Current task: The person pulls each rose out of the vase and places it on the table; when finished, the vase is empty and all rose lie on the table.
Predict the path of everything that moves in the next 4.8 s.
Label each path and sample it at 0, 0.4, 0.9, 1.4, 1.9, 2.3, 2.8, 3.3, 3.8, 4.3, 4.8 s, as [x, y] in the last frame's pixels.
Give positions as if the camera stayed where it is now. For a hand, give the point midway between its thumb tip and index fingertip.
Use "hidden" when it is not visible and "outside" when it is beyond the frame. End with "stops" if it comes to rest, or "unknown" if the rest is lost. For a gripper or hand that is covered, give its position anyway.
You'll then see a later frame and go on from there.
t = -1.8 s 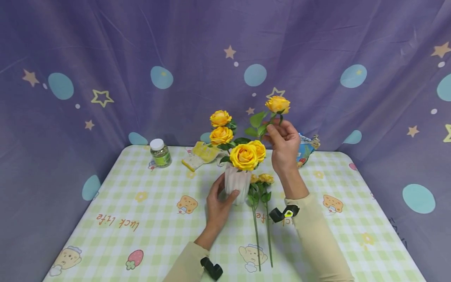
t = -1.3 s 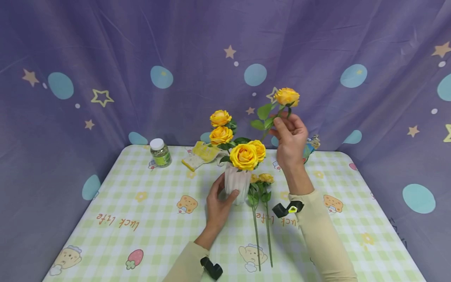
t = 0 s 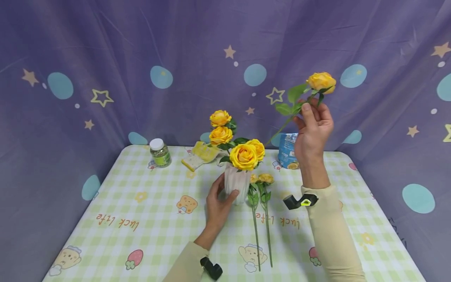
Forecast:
yellow rose: [321, 82] [338, 83] [349, 87] [326, 104] [305, 130] [303, 146] [293, 160] [283, 171] [279, 179] stops
right hand: [301, 101] [314, 101] [325, 104] [310, 120] [299, 147] [297, 160] [289, 173] [281, 183] [277, 191] [279, 191] [284, 190]

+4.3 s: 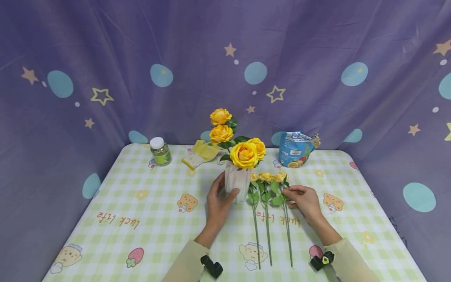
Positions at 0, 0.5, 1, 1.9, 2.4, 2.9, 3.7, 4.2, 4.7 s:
right hand: [279, 190] [285, 189] [288, 183] [275, 180] [257, 180] [252, 169] [242, 172] [238, 170] [234, 170]

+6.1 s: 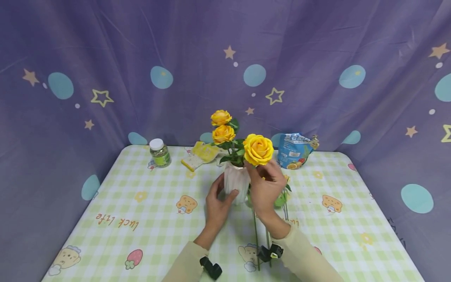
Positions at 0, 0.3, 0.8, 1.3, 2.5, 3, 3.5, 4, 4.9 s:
yellow rose: [258, 150] [268, 146] [287, 143] [311, 140] [382, 122] [361, 114] [338, 125] [324, 141] [306, 165]
right hand: [244, 160] [250, 155] [260, 153] [272, 154] [325, 135] [319, 136] [312, 151] [307, 162] [302, 186]

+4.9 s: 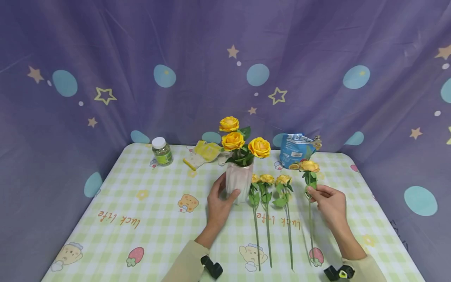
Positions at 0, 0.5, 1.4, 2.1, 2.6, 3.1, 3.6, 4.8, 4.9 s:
yellow rose: [309, 166] [303, 176] [298, 180] stops
yellow rose: [259, 147] [259, 147] [259, 147] [259, 147] [259, 147] [259, 147] [259, 147] [269, 144] [273, 143]
right hand: [304, 187] [299, 194] [295, 199] [301, 186] [284, 180] [260, 174] [253, 166] [254, 153] [256, 151]

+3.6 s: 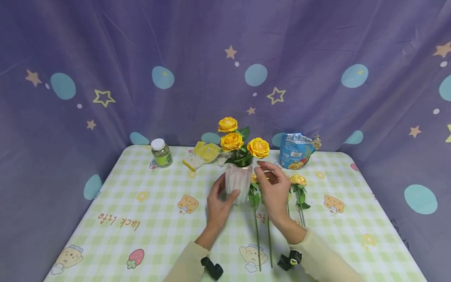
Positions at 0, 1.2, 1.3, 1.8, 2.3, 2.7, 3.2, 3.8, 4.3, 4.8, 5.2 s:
yellow rose: [258, 147] [268, 144] [272, 143] [284, 138] [312, 131] [333, 129] [346, 129] [360, 128] [372, 126] [361, 131] [349, 135]
right hand: [253, 166] [253, 153] [255, 152] [265, 148] [288, 142] [304, 137] [318, 133] [331, 131] [345, 130] [338, 139] [332, 145]

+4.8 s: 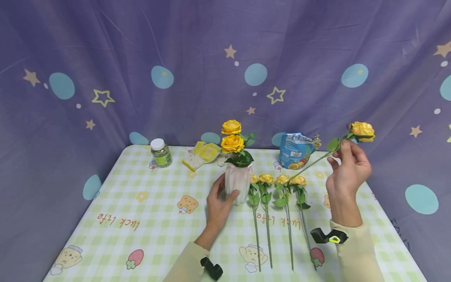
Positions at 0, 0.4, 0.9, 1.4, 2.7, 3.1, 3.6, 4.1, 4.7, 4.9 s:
yellow rose: [362, 132] [349, 135] [331, 149] [320, 166] [315, 179] stops
right hand: [338, 140] [332, 146] [324, 161] [316, 177] [310, 191] [312, 188] [312, 181] [296, 179] [264, 175] [254, 171]

